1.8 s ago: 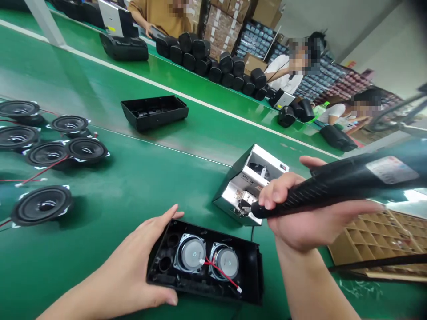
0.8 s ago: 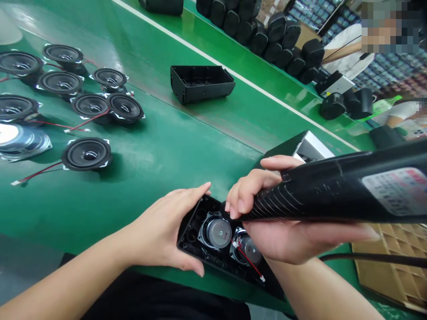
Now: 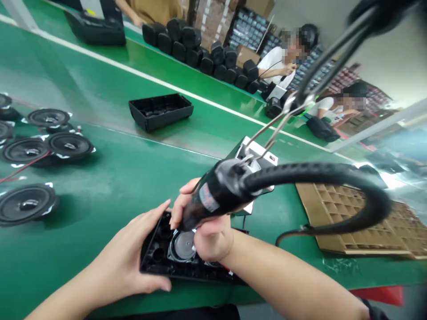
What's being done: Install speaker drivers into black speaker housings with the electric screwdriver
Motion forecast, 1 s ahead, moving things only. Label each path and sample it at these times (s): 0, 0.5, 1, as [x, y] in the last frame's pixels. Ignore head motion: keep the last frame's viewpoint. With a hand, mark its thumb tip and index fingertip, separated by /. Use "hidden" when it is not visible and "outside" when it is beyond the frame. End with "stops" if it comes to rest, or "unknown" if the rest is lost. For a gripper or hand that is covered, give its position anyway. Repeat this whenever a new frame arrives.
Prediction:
black electric screwdriver: [212, 194] [344, 184] [269, 226]
black speaker housing with two drivers: [190, 252] [198, 250] [199, 254]
left hand: [166, 287]/[167, 206] [167, 286]/[165, 205] [172, 296]/[170, 204]
right hand: [204, 232]/[179, 198] [374, 228]/[284, 166] [324, 196]/[265, 178]

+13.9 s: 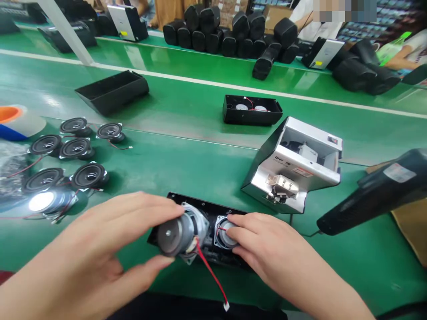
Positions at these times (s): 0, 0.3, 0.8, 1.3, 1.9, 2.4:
speaker driver with red wire: [181, 234] [222, 210] [212, 208] [206, 212] [194, 215] [192, 212]
speaker driver with red wire: [227, 232] [238, 223] [236, 219] [232, 220] [222, 223] [217, 219]
left hand: [155, 245]/[163, 215] [180, 228]/[194, 214] [185, 230]/[194, 219] [180, 238]/[193, 221] [187, 239]/[197, 220] [191, 241]/[197, 220]

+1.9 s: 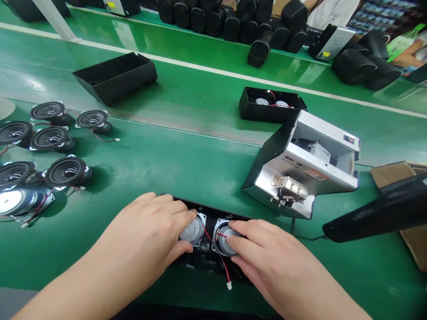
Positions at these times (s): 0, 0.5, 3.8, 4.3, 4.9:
black electric screwdriver: [380, 213] [380, 213] [411, 222] hidden hidden
speaker driver with red wire: [192, 228] [190, 225] [209, 246] [209, 246] hidden
speaker driver with red wire: [225, 237] [219, 233] [265, 260] [265, 260] [270, 240]
right hand: [240, 250]/[226, 246] [238, 250]/[227, 249] [424, 228]/[357, 191] unknown

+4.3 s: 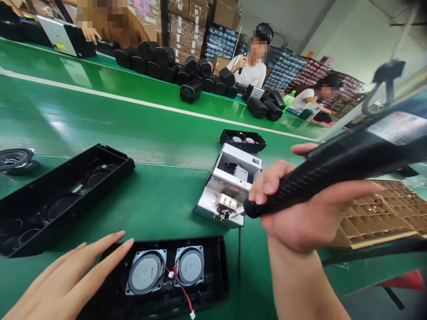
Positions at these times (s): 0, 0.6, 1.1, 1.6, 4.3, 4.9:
black electric screwdriver: [347, 160] [253, 163] [247, 182] [235, 206] hidden [253, 176]
speaker driver with red wire: [189, 266] [188, 256] [190, 258] [194, 253] [189, 269] [187, 261]
right hand: [405, 171]/[294, 151] [290, 162]/[251, 159] [295, 167]/[255, 148] [312, 223]/[288, 174] unknown

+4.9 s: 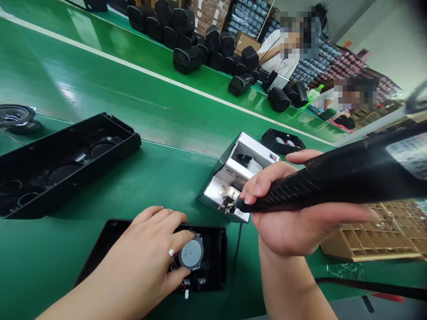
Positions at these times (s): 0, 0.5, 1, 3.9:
black electric screwdriver: [340, 176] [339, 174] [340, 188] [288, 299]
left hand: [177, 260]/[192, 245] [178, 260]/[192, 246] [178, 258]/[193, 245] [187, 260]/[197, 247]

